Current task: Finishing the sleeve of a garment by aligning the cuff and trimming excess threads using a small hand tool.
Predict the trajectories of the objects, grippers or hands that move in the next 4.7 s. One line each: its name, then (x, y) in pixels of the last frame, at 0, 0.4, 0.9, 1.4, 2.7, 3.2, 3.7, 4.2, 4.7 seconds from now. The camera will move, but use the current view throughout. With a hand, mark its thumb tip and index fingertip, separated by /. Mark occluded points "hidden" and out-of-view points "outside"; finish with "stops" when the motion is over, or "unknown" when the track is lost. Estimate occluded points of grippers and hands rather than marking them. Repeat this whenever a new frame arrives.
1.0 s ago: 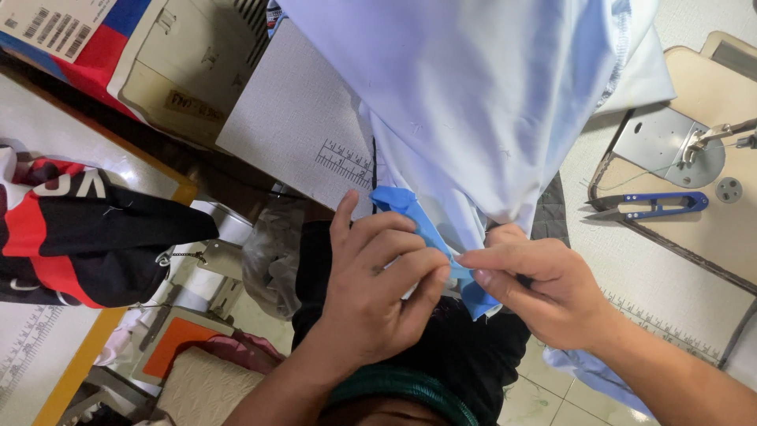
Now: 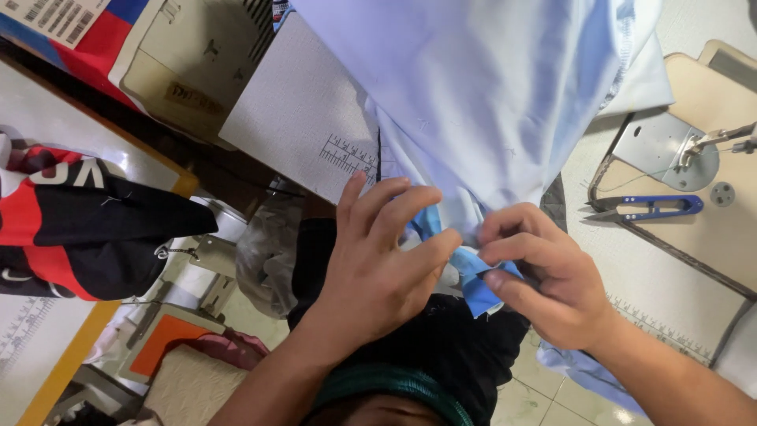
left hand: (436, 240)/(454, 239) (438, 238)/(439, 231) (454, 254)/(452, 256) (455, 248)/(459, 247) (441, 232)/(445, 222) (421, 245)/(415, 246) (462, 246)/(462, 242) (418, 229)/(415, 223) (447, 236)/(452, 236)
right hand: (491, 277)/(478, 260) (480, 267)/(472, 251) (481, 272)/(475, 264) (482, 269)/(470, 261) (483, 270)/(468, 262) (484, 270)/(470, 258) (487, 269)/(466, 250) (487, 269)/(466, 249) (463, 288)/(472, 230)

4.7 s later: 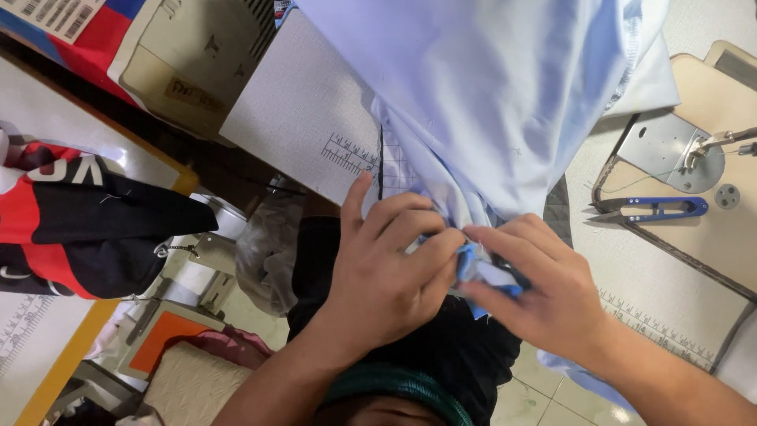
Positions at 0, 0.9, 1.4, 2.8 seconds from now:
light blue garment with blue cuff: (478, 130) (477, 130) (455, 126) (453, 133)
blue thread snips: (648, 211) (648, 211) (651, 221) (415, 274)
left hand: (450, 238)/(454, 238) (368, 238)/(369, 241) (349, 255)/(362, 248) (373, 272)/(385, 275)
right hand: (465, 290)/(474, 232) (485, 278)/(469, 251) (660, 241)/(660, 223) (415, 290)/(432, 263)

